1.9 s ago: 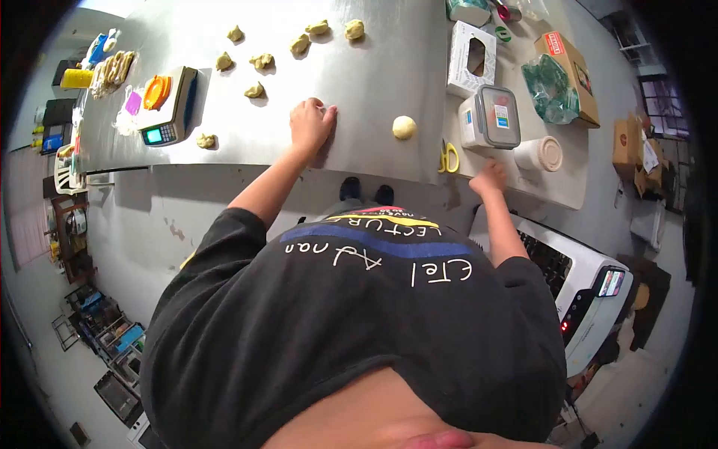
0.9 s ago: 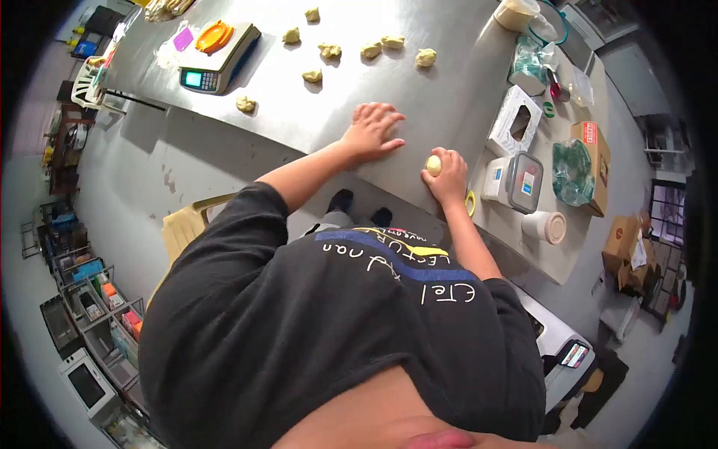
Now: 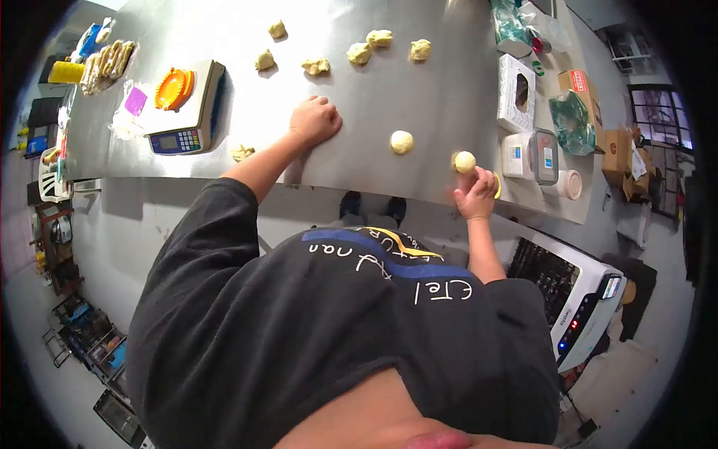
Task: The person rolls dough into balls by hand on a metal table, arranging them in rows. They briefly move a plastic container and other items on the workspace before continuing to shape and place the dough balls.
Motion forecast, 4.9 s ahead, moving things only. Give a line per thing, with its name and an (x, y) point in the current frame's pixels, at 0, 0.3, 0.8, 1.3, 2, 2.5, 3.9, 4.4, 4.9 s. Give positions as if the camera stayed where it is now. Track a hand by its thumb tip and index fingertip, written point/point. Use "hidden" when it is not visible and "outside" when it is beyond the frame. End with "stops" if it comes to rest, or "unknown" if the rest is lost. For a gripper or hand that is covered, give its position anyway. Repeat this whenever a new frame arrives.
dough ball: hidden hidden (306, 99) hidden hidden (325, 131) hidden hidden (336, 137)
left hand: (336, 114)/(328, 118) (339, 126)/(330, 127) (306, 96)/(299, 85) (322, 85)/(315, 88) (357, 122)/(344, 126) (324, 122)/(325, 113) (344, 134)/(337, 127) (350, 127)/(339, 116) (350, 144)/(345, 129)

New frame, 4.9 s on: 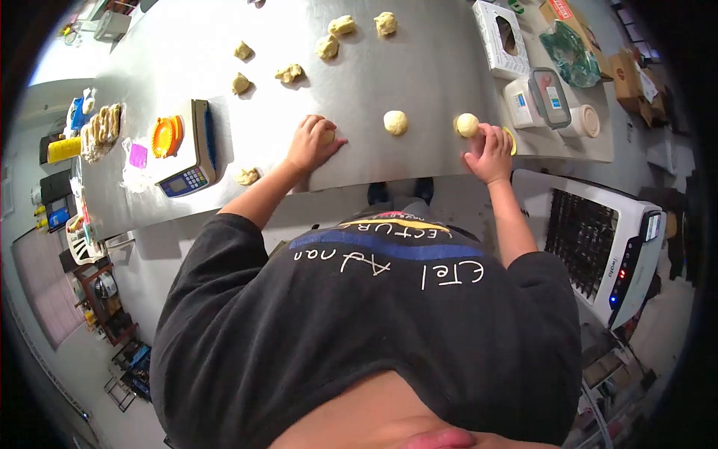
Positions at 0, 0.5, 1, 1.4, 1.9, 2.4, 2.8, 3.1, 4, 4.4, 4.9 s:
dough ball: (326, 136) (325, 134) (322, 135) (320, 136) hidden hidden hidden (313, 143) (311, 142) (311, 142) (323, 143)
left hand: (342, 139)/(333, 126) (334, 144)/(326, 124) (341, 136)/(331, 138) (329, 145)/(323, 127) (336, 131)/(327, 131) (324, 128)/(322, 125) (328, 123)/(322, 129) (301, 133)/(306, 127) (286, 144)/(259, 130) (262, 177)/(253, 158) (314, 155)/(330, 136)

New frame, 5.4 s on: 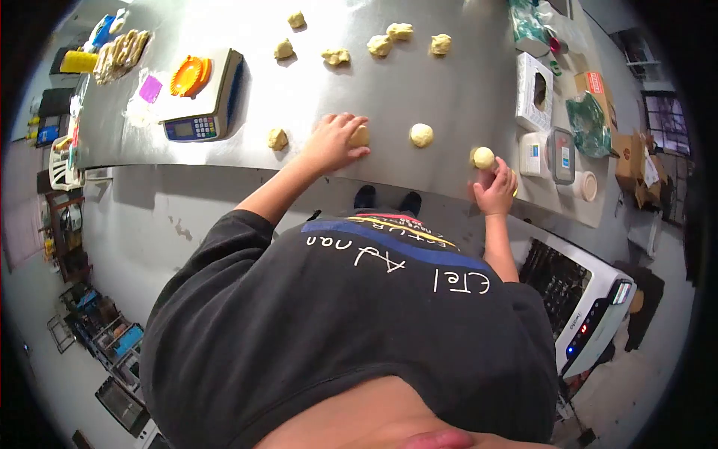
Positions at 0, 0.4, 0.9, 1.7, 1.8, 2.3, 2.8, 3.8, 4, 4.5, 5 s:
dough ball: (277, 139) (278, 127) (278, 115) hidden hidden hidden hidden hidden hidden (283, 123) (291, 114)
left hand: (358, 147)/(358, 124) (293, 123)/(286, 125) (279, 90)/(274, 97) (277, 100)/(270, 106) (288, 97)/(278, 107) (299, 121)/(292, 109) (308, 100)/(300, 105) (315, 112)/(304, 119) (315, 113)/(305, 116) (295, 131)/(285, 111) (308, 113)/(297, 115)

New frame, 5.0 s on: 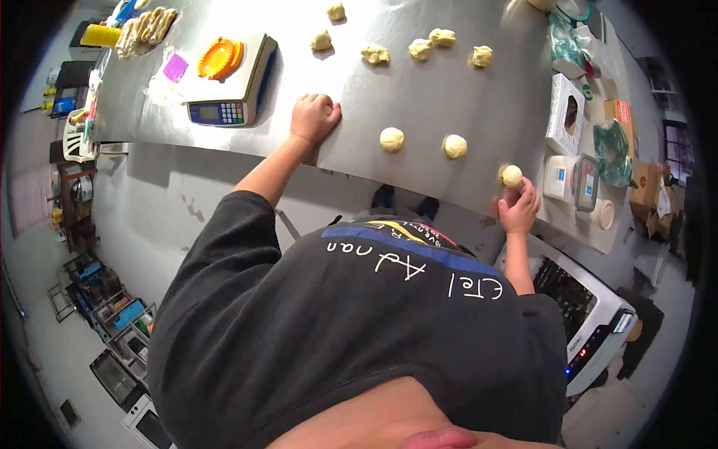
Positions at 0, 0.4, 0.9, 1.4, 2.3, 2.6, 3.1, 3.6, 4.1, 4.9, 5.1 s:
dough ball: (328, 110) (326, 115) hidden hidden hidden hidden hidden (312, 133) (319, 129) (331, 122) (331, 122)
left hand: (343, 110)/(332, 111) (336, 122)/(326, 106) (338, 113)/(328, 112) (343, 125)/(333, 118) (341, 120)/(333, 119) (328, 110)/(319, 112) (339, 125)/(328, 126) (299, 110)/(305, 112) (338, 124)/(328, 123) (258, 60)/(263, 46) (245, 63)/(252, 47)
right hand: (504, 200)/(524, 179) (504, 199)/(525, 179) (504, 199)/(525, 179) (503, 199)/(524, 179) (503, 200)/(524, 180) (503, 200)/(525, 180) (503, 200)/(524, 179) (503, 200)/(524, 180) (504, 194)/(532, 183) (385, 148)/(392, 134) (378, 148)/(388, 130)

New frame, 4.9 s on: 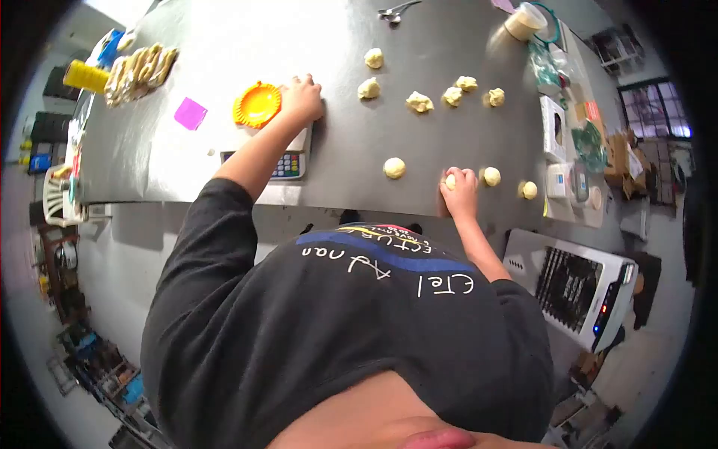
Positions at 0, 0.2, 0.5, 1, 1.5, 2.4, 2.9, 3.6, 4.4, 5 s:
dough ball: (369, 89) (369, 89) (369, 89) (359, 102) hidden hidden hidden hidden (338, 168) (338, 165)
left hand: (313, 106)/(314, 91) (298, 109)/(302, 92) (309, 96)/(314, 74) (364, 114)/(366, 91) (358, 162)/(349, 163) (352, 165)/(344, 149) (352, 131)/(343, 137) (346, 152)/(339, 147) (342, 150)/(333, 149) (359, 159)/(351, 164)
right hand: (444, 186)/(449, 174) (440, 187)/(448, 171) (387, 183)/(392, 158) (390, 186)/(397, 162) (464, 221)/(477, 200) (478, 212)/(487, 200) (478, 212)/(487, 200) (482, 206)/(487, 202) stops

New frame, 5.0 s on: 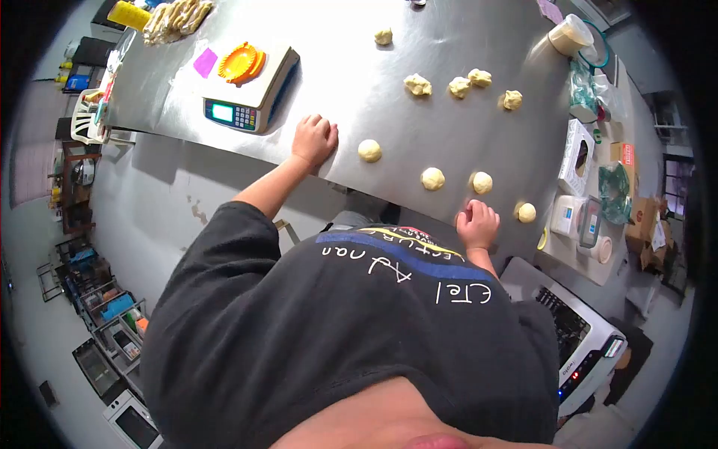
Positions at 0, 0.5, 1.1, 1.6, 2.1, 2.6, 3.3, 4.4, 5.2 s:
left hand: (335, 129)/(327, 132) (325, 124)/(326, 116) (340, 130)/(334, 128) (330, 135)/(320, 122) (339, 135)/(327, 135) (328, 148)/(321, 127) (327, 133)/(317, 119) (334, 139)/(327, 135) (329, 143)/(321, 122)

